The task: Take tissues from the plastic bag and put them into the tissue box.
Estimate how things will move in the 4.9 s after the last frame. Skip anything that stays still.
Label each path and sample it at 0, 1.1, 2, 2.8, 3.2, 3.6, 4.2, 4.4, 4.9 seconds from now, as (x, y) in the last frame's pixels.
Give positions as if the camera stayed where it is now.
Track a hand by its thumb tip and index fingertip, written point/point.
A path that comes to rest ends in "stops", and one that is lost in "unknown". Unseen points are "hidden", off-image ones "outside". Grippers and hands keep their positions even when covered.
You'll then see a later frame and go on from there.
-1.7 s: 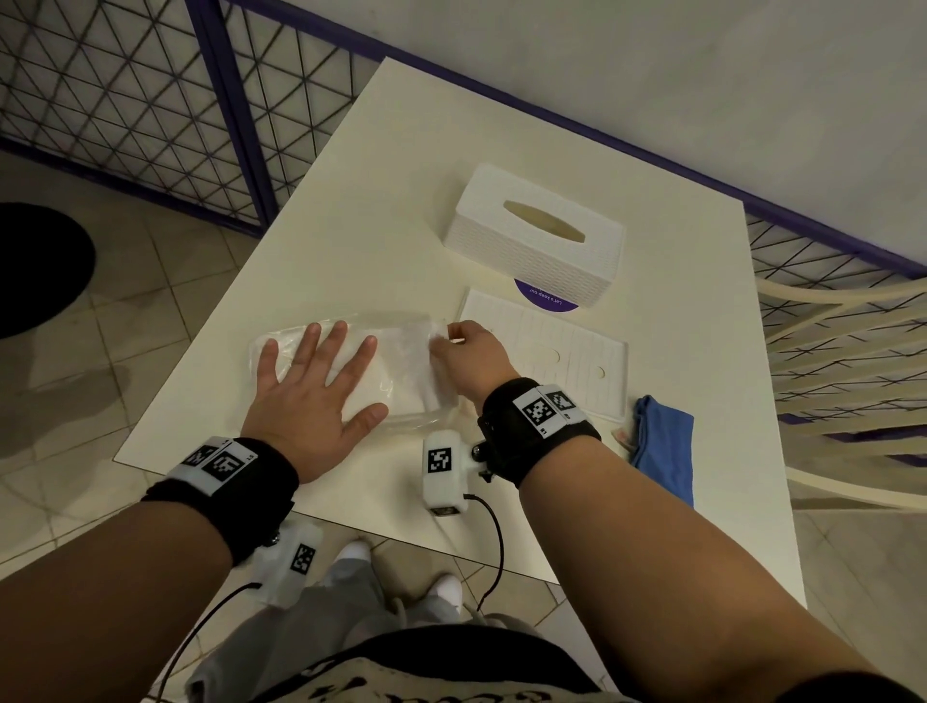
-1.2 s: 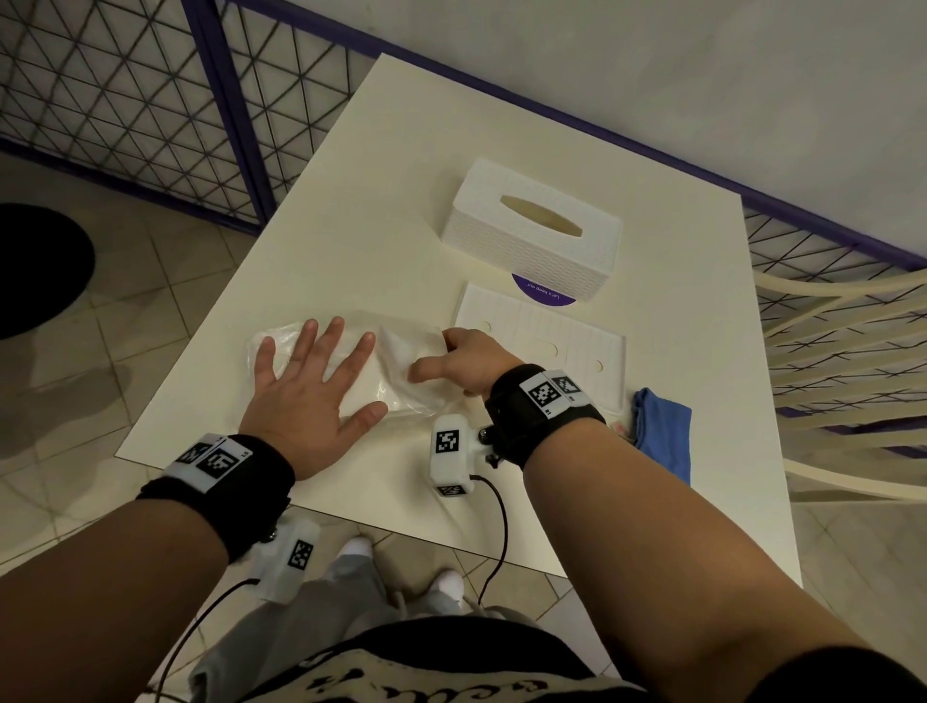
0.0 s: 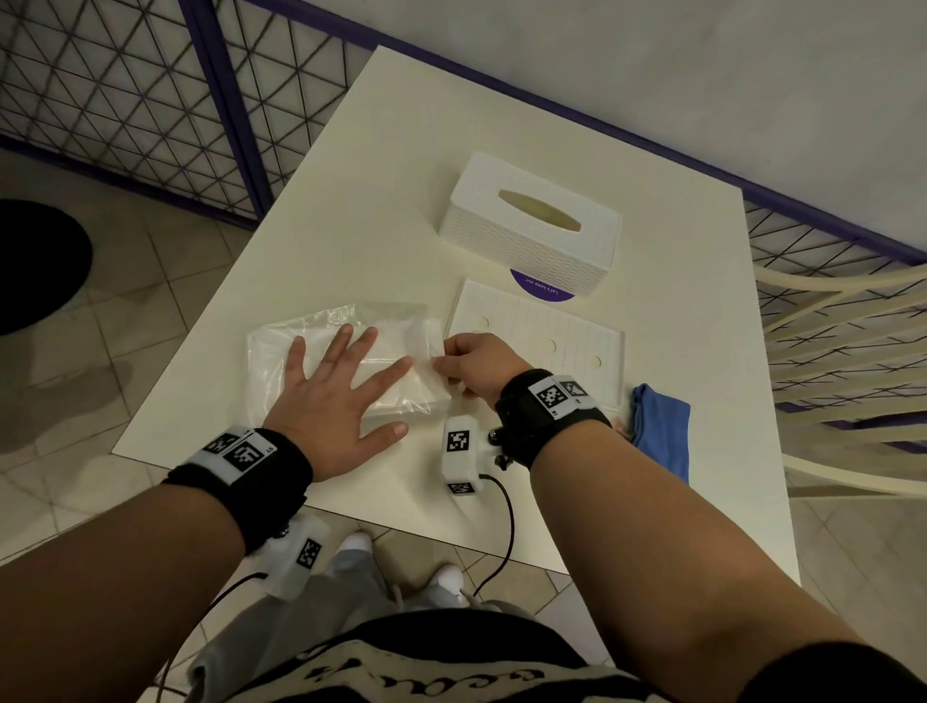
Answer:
clear plastic bag: (345, 362) (329, 374) (342, 334) (342, 334) (342, 334) (342, 334) (342, 334) (365, 355) (290, 354)
stack of white tissues: (369, 365) (465, 345) (560, 409) (588, 322) (551, 328) (547, 339) (553, 346) stops
left hand: (405, 420)/(406, 353) (386, 414)/(403, 337) (502, 419)/(500, 388) (527, 309)/(513, 265) (493, 311)/(499, 279) (488, 325)/(484, 288) (390, 407)/(393, 281) (362, 434)/(370, 296) (333, 424)/(298, 290)
right hand: (425, 361)/(433, 367) (521, 342)/(516, 325) (602, 429)/(616, 410) (635, 347)/(653, 333) (600, 340)/(620, 331) (604, 356)/(621, 332) (493, 330)/(477, 318) (444, 335)/(438, 322) (344, 334)/(364, 338)

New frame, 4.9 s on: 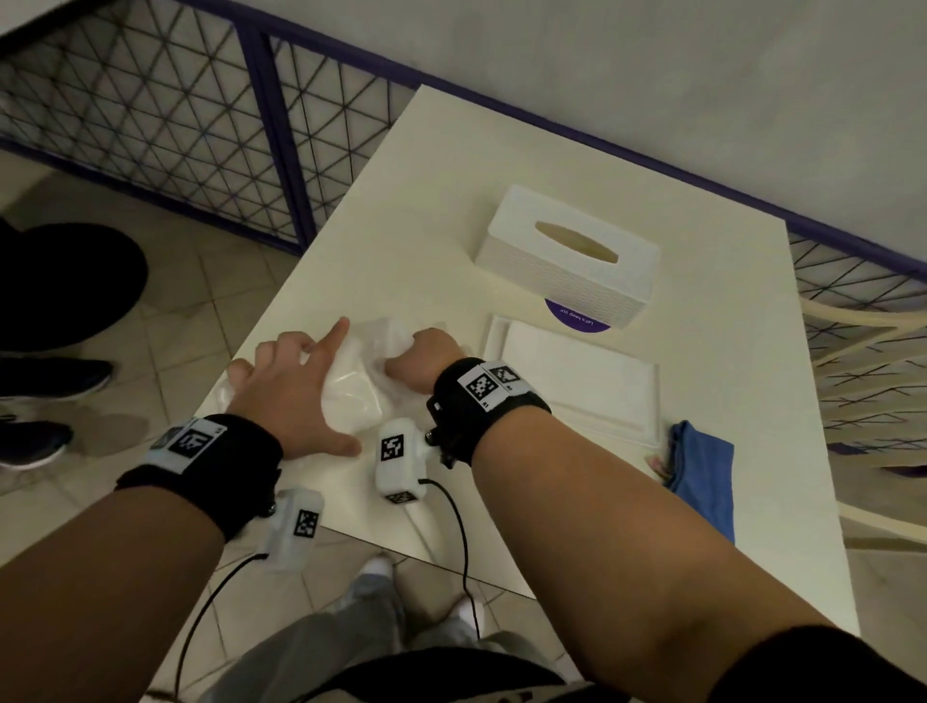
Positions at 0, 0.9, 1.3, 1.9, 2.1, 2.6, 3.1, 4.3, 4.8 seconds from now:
clear plastic bag: (330, 380) (325, 381) (327, 387) (297, 365) stops
stack of white tissues: hidden (374, 366) (406, 355) (576, 345) (594, 367) (564, 438) (558, 438) (580, 366) (561, 358)
left hand: (367, 450)/(340, 318) (374, 458)/(348, 322) (365, 455)/(351, 325) (527, 392)/(449, 287) (561, 411)/(539, 350) (501, 444)/(507, 390) (492, 449)/(505, 402) (537, 349)/(541, 335) (488, 368)/(472, 299)
right hand: (382, 361)/(400, 365) (396, 346)/(414, 337) (424, 344)/(436, 313) (642, 320)/(651, 223) (670, 365)/(703, 286) (601, 482)/(634, 441) (616, 493)/(636, 449) (643, 373)/(655, 352) (563, 358)/(558, 340)

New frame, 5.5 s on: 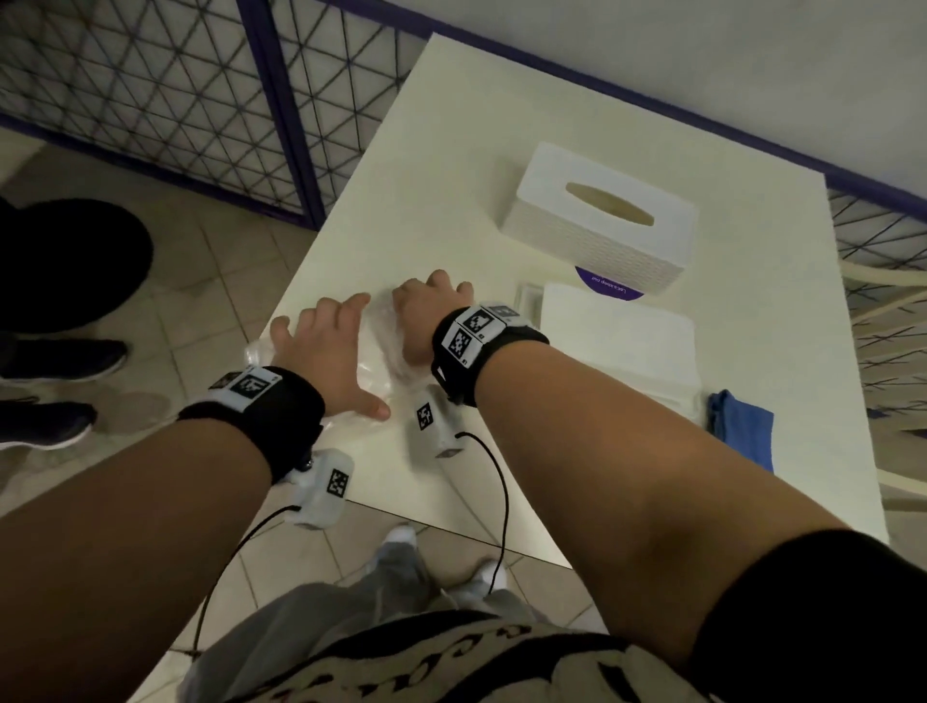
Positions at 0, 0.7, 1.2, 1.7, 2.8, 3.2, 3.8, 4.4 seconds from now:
clear plastic bag: (348, 359) (352, 371) (354, 376) (354, 384) (510, 356) stops
stack of white tissues: (362, 359) (362, 359) (373, 378) (383, 374) (740, 424) (707, 447) (694, 443) (708, 328)
left hand: (391, 416)/(359, 295) (402, 415)/(373, 286) (412, 398)/(368, 291) (415, 433)/(383, 298) (571, 378)/(574, 349) (553, 416)/(568, 368) (548, 399)/(556, 383) (588, 291)/(557, 249)
right hand: (414, 350)/(402, 312) (407, 368)/(410, 334) (402, 337)/(432, 355) (423, 347)/(436, 357) (706, 407)/(721, 393) (652, 460)/(688, 431) (662, 444)/(682, 432) (703, 324)/(736, 304)

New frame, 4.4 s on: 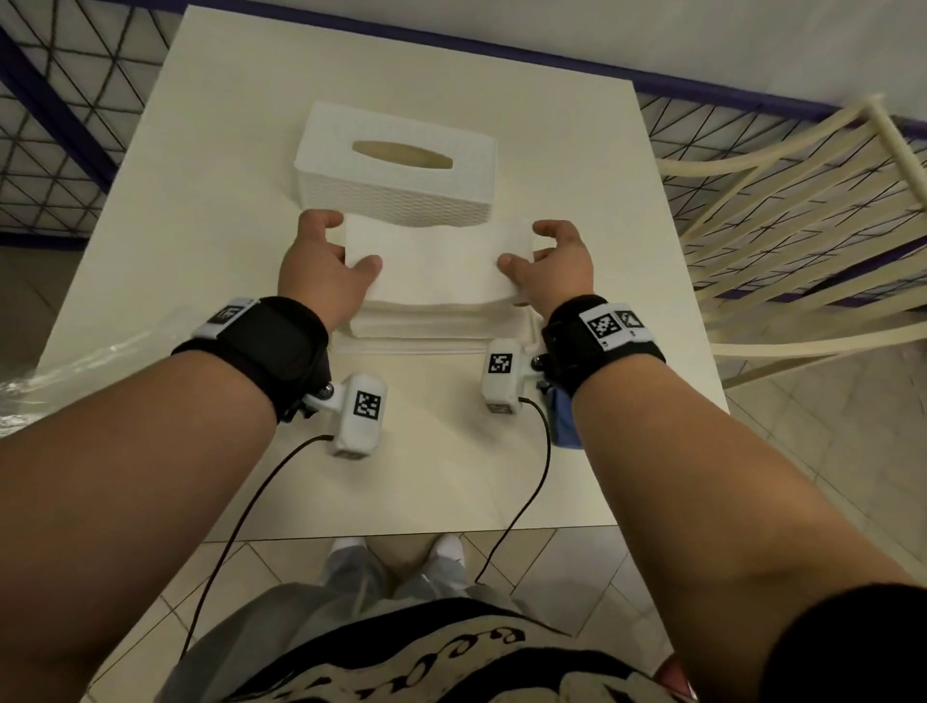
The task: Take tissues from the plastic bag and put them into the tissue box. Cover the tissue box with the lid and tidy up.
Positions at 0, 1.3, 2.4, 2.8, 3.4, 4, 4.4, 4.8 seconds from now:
white slotted tissue box lid: (397, 164) (397, 164) hidden hidden (432, 280) stops
left hand: (373, 253)/(334, 216) (388, 304)/(385, 262) unknown
right hand: (503, 256)/(535, 228) (460, 276)/(473, 269) unknown

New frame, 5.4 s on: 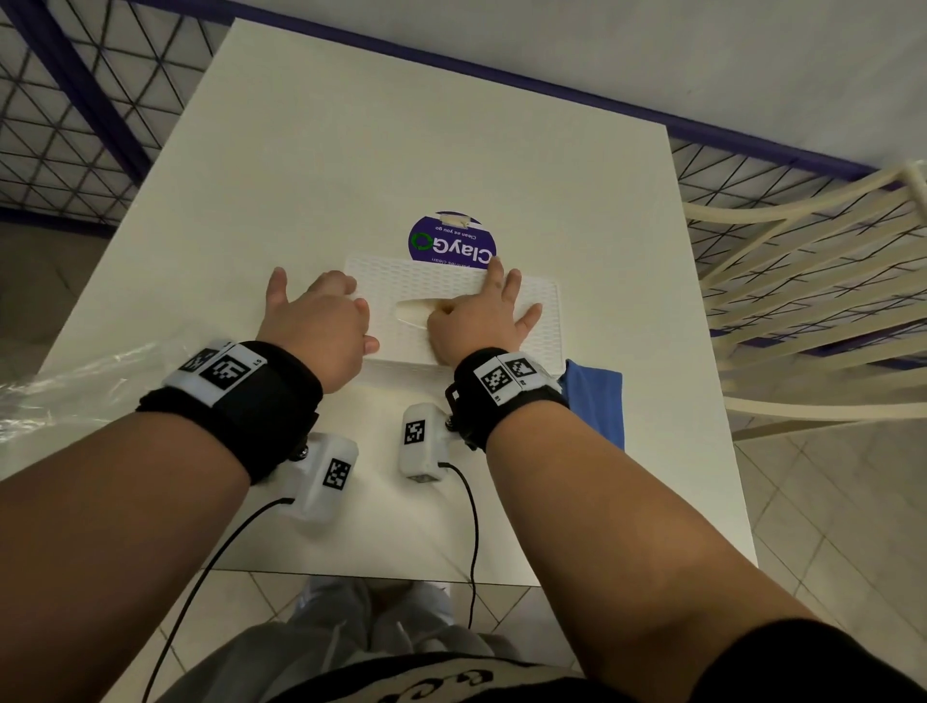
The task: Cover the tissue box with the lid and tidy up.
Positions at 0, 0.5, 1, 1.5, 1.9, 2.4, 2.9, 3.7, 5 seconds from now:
clear plastic bag: (80, 394) (80, 394) (80, 394) (80, 394) (80, 394) (80, 394) (73, 400) (261, 376) (445, 435)
stack of white tissues: (420, 312) (415, 313) (422, 315) (454, 302) (457, 255) (455, 247) stops
white slotted tissue box lid: (452, 316) (451, 316) (450, 314) (443, 316) (452, 275) stops
left hand: (367, 331)/(363, 311) (364, 330)/(363, 310) (365, 329)/(364, 306) (364, 341)/(358, 314) (351, 314)/(378, 285) (271, 284)/(281, 238) (94, 374)/(65, 393) (313, 353)/(302, 345) (423, 362)/(411, 359)
right hand: (447, 313)/(448, 315) (438, 312)/(439, 320) (434, 308)/(434, 318) (506, 297)/(520, 273) (494, 306)/(508, 296) (379, 326)/(383, 332) (110, 430)/(194, 447) (399, 358)/(393, 345) (485, 385)/(478, 351)

